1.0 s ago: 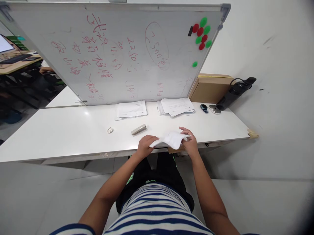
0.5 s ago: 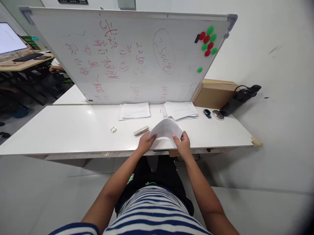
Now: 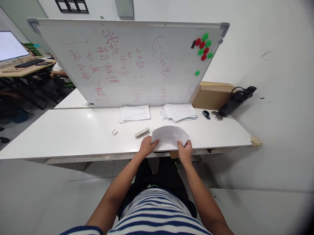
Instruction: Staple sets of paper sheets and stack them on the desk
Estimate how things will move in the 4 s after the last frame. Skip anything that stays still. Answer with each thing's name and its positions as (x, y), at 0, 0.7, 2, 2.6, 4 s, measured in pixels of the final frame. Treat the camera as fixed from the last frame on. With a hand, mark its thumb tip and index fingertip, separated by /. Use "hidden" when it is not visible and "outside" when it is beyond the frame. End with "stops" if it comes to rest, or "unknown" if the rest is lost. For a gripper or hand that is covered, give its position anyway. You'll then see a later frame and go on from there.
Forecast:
beige stapler: (142, 133) (144, 136) (149, 133) (149, 134) (145, 137)
set of printed paper sheets: (170, 137) (168, 151) (165, 152) (165, 153) (173, 150)
left hand: (160, 140)/(158, 140) (148, 137)/(147, 136) (158, 129)/(155, 127) (158, 130)/(155, 127) (143, 140)/(141, 133)
right hand: (179, 139)/(181, 138) (179, 155)/(178, 151) (176, 155)/(175, 152) (176, 156)/(175, 153) (183, 155)/(184, 150)

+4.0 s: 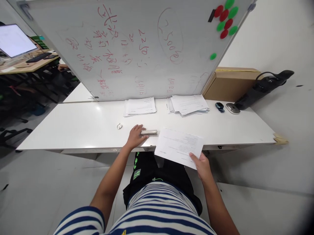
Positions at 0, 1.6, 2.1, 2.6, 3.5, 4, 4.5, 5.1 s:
beige stapler: (149, 133) (141, 130) (147, 129) stops
set of printed paper sheets: (179, 147) (166, 145) (144, 101) (143, 103) (141, 106) stops
right hand: (190, 152)/(190, 146) (180, 147)/(178, 142) (153, 103)/(153, 101) unknown

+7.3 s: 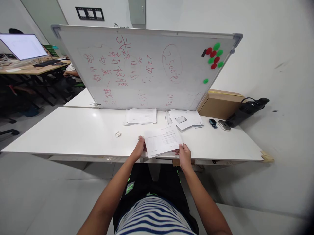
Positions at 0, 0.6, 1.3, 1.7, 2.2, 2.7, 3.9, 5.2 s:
set of white paper sheets: (163, 142) (165, 143) (165, 144) (165, 146) (165, 147) (166, 149) (165, 146) (163, 153)
paper sheet with gray picture: (185, 119) (185, 119) (185, 119) (185, 119) (185, 119) (185, 119) (184, 120) (166, 147)
right hand: (179, 144)/(177, 144) (183, 144)/(180, 144) (182, 148)/(180, 149) (183, 157)/(183, 159) (183, 156)/(184, 154) (182, 160)/(183, 156) (185, 122)/(185, 122) (154, 155)/(154, 144)

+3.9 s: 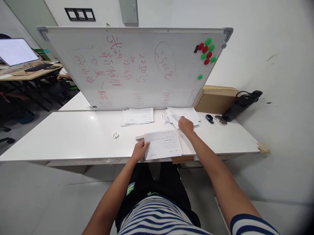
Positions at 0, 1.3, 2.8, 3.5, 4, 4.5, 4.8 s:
set of white paper sheets: (163, 145) (161, 151) (163, 157) (159, 146) (160, 148) (162, 152) (162, 155)
paper sheet with gray picture: (181, 117) (164, 146) (166, 152) (159, 142) (159, 144) (162, 147) (162, 147)
left hand: (149, 142)/(149, 142) (148, 141)/(150, 144) (150, 144)/(150, 146) (147, 143)/(143, 136) (143, 139)/(142, 136) (139, 140)/(141, 134) (140, 141)/(141, 136)
right hand: (181, 120)/(181, 120) (152, 154)/(152, 144) (178, 158)/(175, 155) (171, 144)/(171, 142) (174, 145)/(178, 143) (183, 144)/(183, 147) (183, 145)/(182, 148)

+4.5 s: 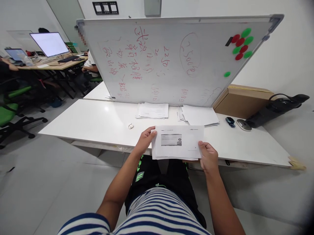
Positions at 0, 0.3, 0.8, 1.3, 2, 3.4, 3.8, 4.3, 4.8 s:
set of white paper sheets: (177, 147) (176, 149) (175, 155) (174, 158) (174, 158) (177, 146) (177, 144) (178, 150) (182, 146)
paper sheet with gray picture: (178, 142) (178, 141) (178, 142) (178, 143) (177, 146) (199, 115) (202, 115) stops
left hand: (156, 131)/(158, 127) (157, 132)/(158, 128) (160, 136)/(160, 132) (160, 133)/(156, 136) (159, 133)/(158, 138) (164, 131)/(163, 135) (164, 131)/(163, 135) (166, 133)/(164, 136) (165, 137)/(161, 142)
right hand: (200, 142)/(199, 145) (199, 143)/(198, 146) (198, 144)/(196, 144) (200, 145)/(199, 147) (194, 146)/(196, 148) (212, 108)/(212, 108) (201, 131)/(201, 129) (191, 156)/(189, 156) (198, 154)/(196, 152)

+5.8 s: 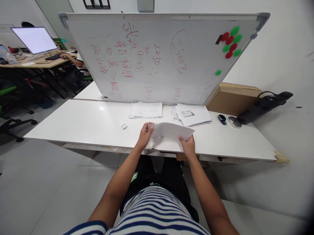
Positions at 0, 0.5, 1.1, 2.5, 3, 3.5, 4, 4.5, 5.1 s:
beige stapler: (150, 128) (150, 128) (150, 128) (152, 126) (153, 132) (153, 133) (154, 132) stops
set of white paper sheets: (170, 135) (170, 134) (175, 138) (183, 156) (178, 153) (173, 150) (175, 150) (171, 149) (170, 150)
left hand: (152, 127)/(153, 125) (163, 130)/(161, 123) (164, 135)/(164, 133) (157, 129)/(153, 124) (154, 134)/(154, 129) (155, 126)/(155, 127) (158, 124)/(155, 123) (159, 126)/(156, 125) (159, 126)/(157, 125)
right hand: (180, 137)/(184, 132) (178, 135)/(180, 131) (181, 139)/(182, 137) (188, 165)/(187, 162) (185, 162)/(184, 160) (180, 158)/(178, 157) (181, 159)/(181, 156) (178, 158)/(177, 157) (178, 157)/(177, 156)

